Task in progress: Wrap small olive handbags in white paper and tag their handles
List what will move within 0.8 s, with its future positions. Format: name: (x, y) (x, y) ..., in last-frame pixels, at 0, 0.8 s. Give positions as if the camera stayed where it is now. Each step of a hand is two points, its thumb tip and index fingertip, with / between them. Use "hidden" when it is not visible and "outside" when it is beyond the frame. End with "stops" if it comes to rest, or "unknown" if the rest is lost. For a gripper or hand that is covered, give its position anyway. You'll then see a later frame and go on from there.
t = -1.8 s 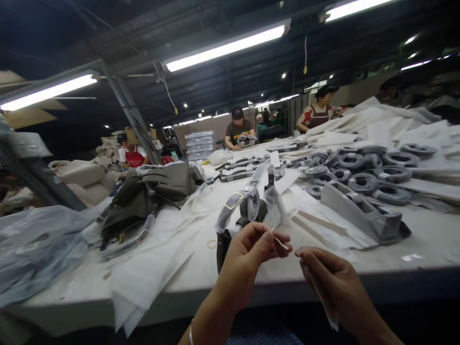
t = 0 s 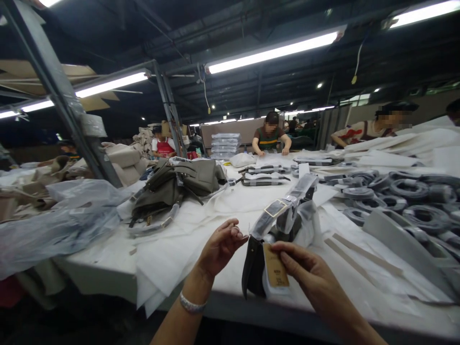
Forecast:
brown hang tag with string: (275, 266) (250, 233)
right hand: (279, 254)/(271, 249) (261, 242)/(254, 233)

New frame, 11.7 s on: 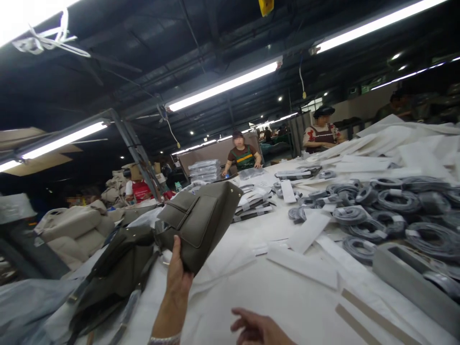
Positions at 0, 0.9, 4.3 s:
olive handbag with gold clasp: (199, 222) outside hidden
left hand: (179, 237)/(185, 233) outside unknown

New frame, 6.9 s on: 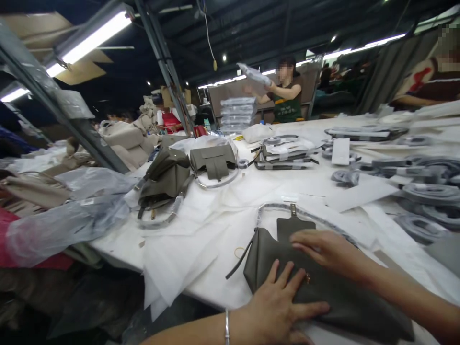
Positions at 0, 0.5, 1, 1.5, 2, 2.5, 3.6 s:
white wrapping paper sheet: hidden (246, 197) (287, 186) (292, 263) (298, 264) (298, 267) (305, 270)
right hand: (297, 245)/(288, 243) (258, 196)/(256, 191) (294, 198)/(286, 196) (314, 290)/(300, 258) (315, 292)/(299, 258) (317, 298)/(299, 265) (323, 298)/(307, 280)

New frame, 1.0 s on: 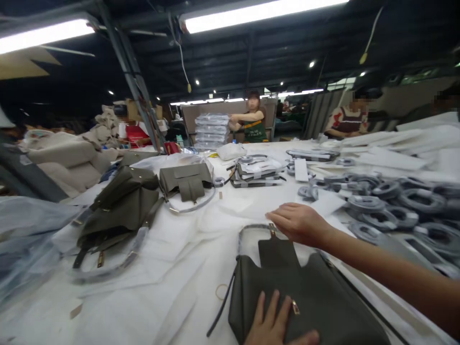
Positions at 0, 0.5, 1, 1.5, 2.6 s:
white wrapping paper sheet: (267, 207) (280, 296) (285, 294) (286, 298) (294, 300)
left hand: outside/(303, 315) outside/(310, 340) outside outside (300, 336)/(293, 289)
right hand: (275, 220)/(267, 218) (307, 327)/(288, 287) (306, 327)/(286, 287) (310, 335)/(287, 296) (315, 333)/(296, 313)

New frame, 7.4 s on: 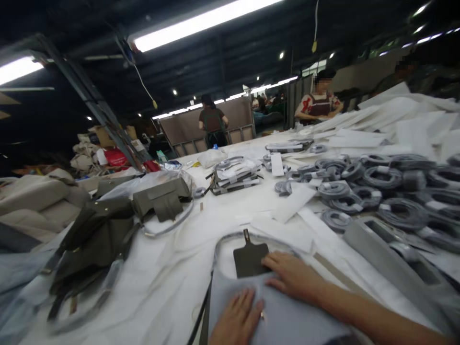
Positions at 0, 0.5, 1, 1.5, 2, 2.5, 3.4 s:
olive handbag with gold clasp: (266, 302) (266, 302) (266, 302) (266, 302) (266, 302) (262, 309) (262, 312)
white wrapping paper sheet: (270, 309) (262, 317) (259, 318) (263, 313) (266, 317) (266, 324) (264, 328)
left hand: (263, 341)/(267, 307) outside/(264, 307) outside/(266, 318) outside/(265, 315) outside/(264, 315) outside/(262, 314) outside
right hand: (268, 282)/(263, 267) (283, 329)/(266, 287) (281, 335)/(265, 292) (288, 283)/(278, 277) (258, 255)/(255, 243) (262, 298)/(251, 294) (270, 325)/(253, 314)

